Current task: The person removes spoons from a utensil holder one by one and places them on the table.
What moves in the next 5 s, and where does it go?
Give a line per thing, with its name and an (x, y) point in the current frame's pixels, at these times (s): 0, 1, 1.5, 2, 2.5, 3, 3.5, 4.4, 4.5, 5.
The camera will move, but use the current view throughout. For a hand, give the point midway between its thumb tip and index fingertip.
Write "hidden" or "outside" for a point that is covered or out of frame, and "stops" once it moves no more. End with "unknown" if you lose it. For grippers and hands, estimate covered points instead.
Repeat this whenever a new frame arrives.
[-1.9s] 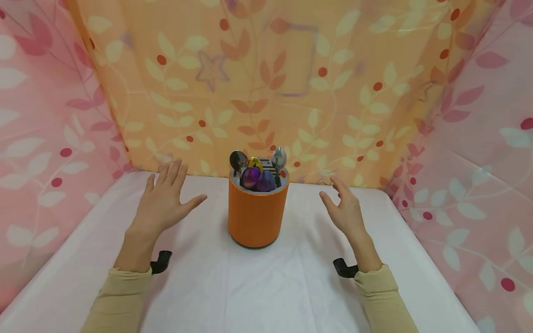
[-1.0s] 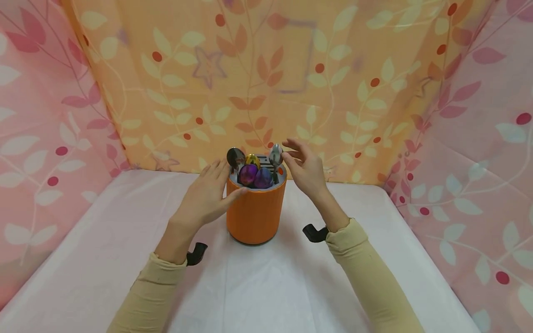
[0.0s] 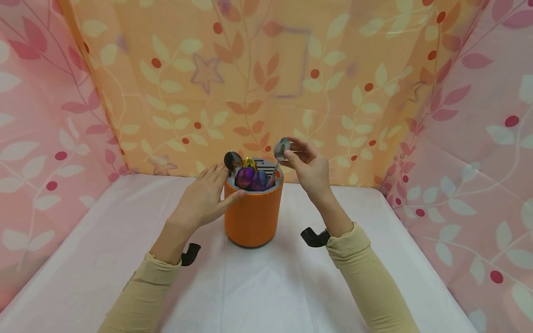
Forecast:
pink-handled silver spoon: (279, 157) (323, 180) (304, 212) (287, 223) (284, 227) stops
right hand: (285, 144) (345, 155) (317, 186) (293, 197) (288, 205) (287, 211) (293, 211) (287, 174) (283, 173) (261, 174)

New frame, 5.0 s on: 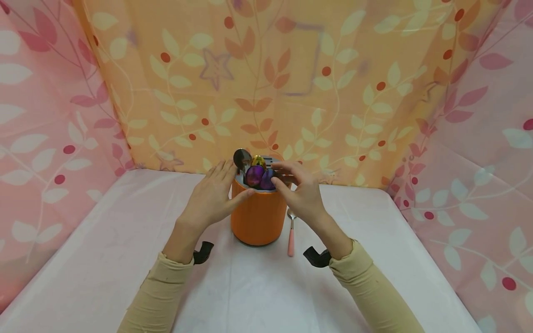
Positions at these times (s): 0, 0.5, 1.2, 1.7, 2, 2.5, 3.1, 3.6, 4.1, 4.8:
ornate purple spoon: (268, 180) (268, 180) (270, 178) (277, 170) (285, 165) (301, 160) (322, 161) (332, 183) (313, 214) (308, 226)
right hand: (271, 174) (267, 175) (270, 170) (280, 160) (291, 154) (313, 144) (357, 137) (362, 151) (323, 180) (313, 191)

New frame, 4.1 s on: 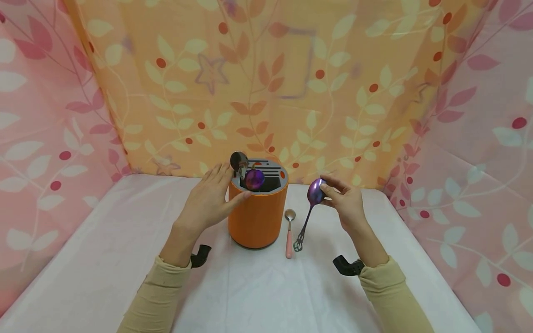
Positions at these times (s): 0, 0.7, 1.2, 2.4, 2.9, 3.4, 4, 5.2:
ornate purple spoon: (309, 214) (304, 227) (301, 229) (301, 234) stops
right hand: (319, 180) (310, 192) (307, 200) (308, 209) (313, 201) (304, 176) (265, 176) (263, 176)

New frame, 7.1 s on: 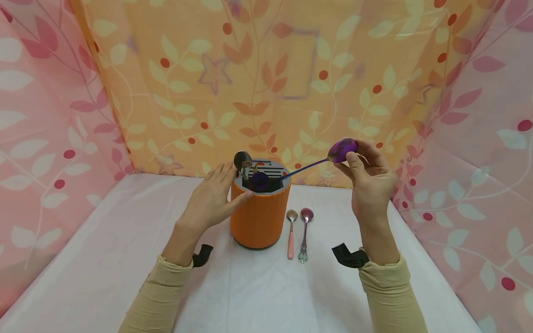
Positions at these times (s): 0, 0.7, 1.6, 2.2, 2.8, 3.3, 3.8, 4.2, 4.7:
long iridescent spoon with blue handle: (321, 162) (346, 168) (331, 221) (325, 230) (323, 233) (321, 236) (322, 231) stops
right hand: (351, 146) (382, 152) (339, 185) (329, 195) (326, 204) (322, 209) (326, 212) (330, 211) (325, 191)

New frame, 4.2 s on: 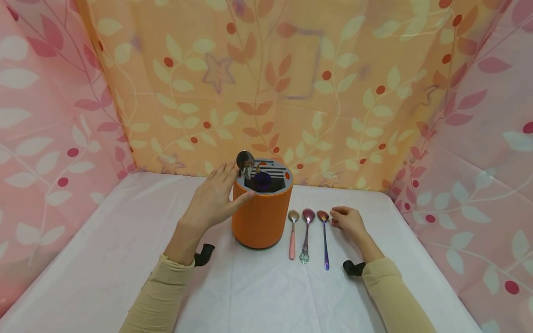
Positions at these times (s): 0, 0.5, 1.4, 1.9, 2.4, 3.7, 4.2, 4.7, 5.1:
long dark purple spoon: (263, 182) (263, 182) (263, 182) (263, 182) (262, 181) (309, 165) (333, 163) (361, 172) (352, 205)
right hand: (332, 212) (327, 192) (275, 180) (263, 178) (264, 177) (323, 159) (368, 155) (394, 160) (370, 177)

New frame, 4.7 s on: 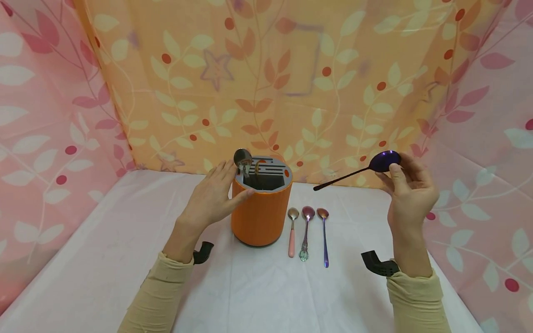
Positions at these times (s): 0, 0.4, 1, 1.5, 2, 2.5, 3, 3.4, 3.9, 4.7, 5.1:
long dark purple spoon: (360, 171) (352, 204) (342, 227) (339, 231) stops
right hand: (395, 158) (370, 175) (347, 192) (341, 200) (338, 208) (345, 211) (341, 185) (312, 166) (264, 168) (257, 167) (264, 167)

